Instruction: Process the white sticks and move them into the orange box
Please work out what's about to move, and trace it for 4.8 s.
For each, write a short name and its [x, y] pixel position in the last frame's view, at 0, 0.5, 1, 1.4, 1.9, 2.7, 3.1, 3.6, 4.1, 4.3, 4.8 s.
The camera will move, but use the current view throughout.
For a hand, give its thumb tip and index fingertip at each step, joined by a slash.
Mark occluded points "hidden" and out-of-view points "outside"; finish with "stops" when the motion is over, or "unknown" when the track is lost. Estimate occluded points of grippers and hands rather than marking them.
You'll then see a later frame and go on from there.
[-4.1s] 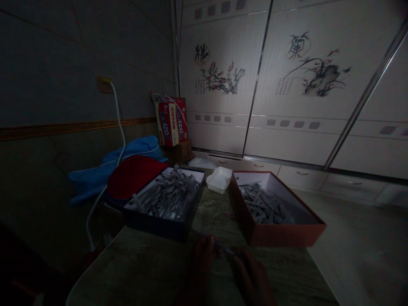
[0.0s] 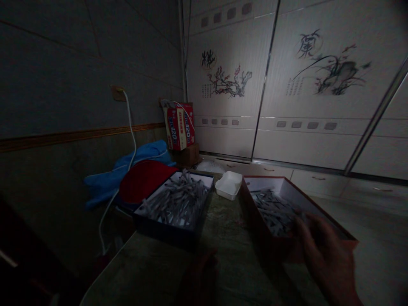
small bunch of white sticks: hidden hidden hidden [171, 199] [227, 244] [231, 254] [234, 254] stops
left hand: [215, 267]/[215, 251] [188, 237]/[192, 230] [160, 204]/[159, 203] [171, 203]/[174, 196] [222, 230]/[212, 229] [224, 243]/[223, 245] [223, 243]/[219, 241] stops
right hand: [296, 224]/[295, 215] [265, 266]/[258, 254] [256, 266]/[247, 265] [253, 263]/[246, 265] [254, 266]/[245, 274] [250, 271]/[250, 285] [254, 266]/[253, 288] [250, 267]/[248, 270] [252, 266]/[248, 277] [250, 269]/[248, 268] [253, 264]/[251, 282]

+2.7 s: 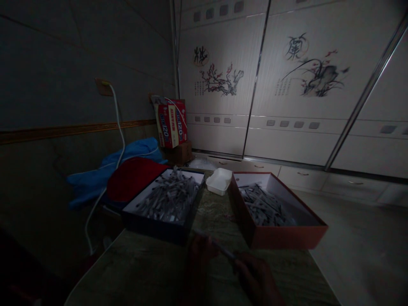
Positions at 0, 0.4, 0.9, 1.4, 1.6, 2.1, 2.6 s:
right hand: [236, 261]/[236, 274] [240, 256]/[238, 276] [236, 257]/[234, 260] [237, 256]/[235, 266] [236, 258]/[234, 258] [238, 254]/[237, 270] [240, 254]/[238, 260]

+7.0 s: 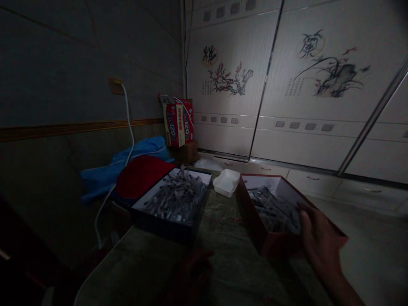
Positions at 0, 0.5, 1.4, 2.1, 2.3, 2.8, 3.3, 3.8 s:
small bunch of white sticks: hidden hidden [222, 244] [227, 248] [230, 253] stops
left hand: [208, 269]/[212, 253] [185, 203]/[187, 202] [228, 244]/[214, 237] [226, 239]/[225, 244] stops
right hand: [302, 213]/[297, 205] [262, 258]/[255, 256] [249, 271]/[240, 280] [247, 266]/[246, 283] [245, 268]/[244, 272] [249, 262]/[246, 276] stops

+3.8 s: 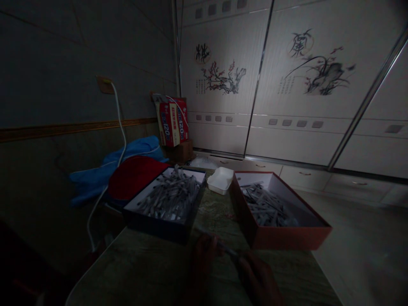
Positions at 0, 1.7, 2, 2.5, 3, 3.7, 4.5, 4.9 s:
small bunch of white sticks: [222, 247] [223, 243] [221, 247] [220, 247] [219, 248] [218, 247] [224, 261] [226, 269]
right hand: [239, 258]/[237, 268] [253, 252]/[250, 257] [251, 259]/[251, 272] [242, 257]/[239, 261] [244, 270]/[240, 270] [269, 193]/[272, 192] [235, 263]/[229, 269] [231, 273]/[226, 277]

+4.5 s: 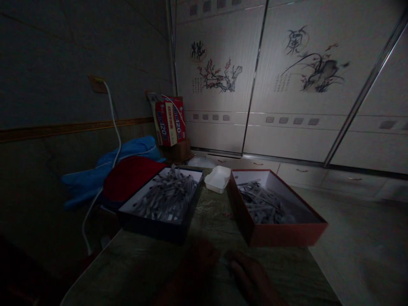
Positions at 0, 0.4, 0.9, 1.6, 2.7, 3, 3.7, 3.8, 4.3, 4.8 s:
small bunch of white sticks: [222, 260] [224, 267] [236, 246] [255, 212] hidden hidden hidden hidden hidden hidden
small bunch of white sticks: hidden hidden hidden hidden hidden hidden [219, 251] [218, 245] stops
left hand: [215, 262]/[219, 257] [218, 272]/[217, 269] [212, 262]/[207, 275] [207, 251]/[207, 233] [164, 193]/[161, 193] unknown
right hand: [233, 262]/[227, 268] [229, 272]/[224, 276] [246, 276]/[233, 264] [270, 218]/[267, 216] [241, 252]/[236, 253] [241, 252]/[235, 253] [241, 260]/[235, 255] [238, 259]/[233, 259] [241, 254]/[237, 260] [236, 256]/[234, 258]

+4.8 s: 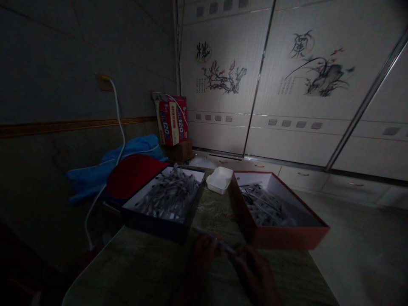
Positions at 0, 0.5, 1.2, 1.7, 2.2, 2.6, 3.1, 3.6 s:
right hand: [236, 256]/[234, 258] [238, 255]/[234, 260] [238, 254]/[235, 265] [235, 256]/[233, 259] [237, 253]/[235, 267] [245, 250]/[243, 255] [237, 253]/[238, 259] [288, 244]/[287, 247]

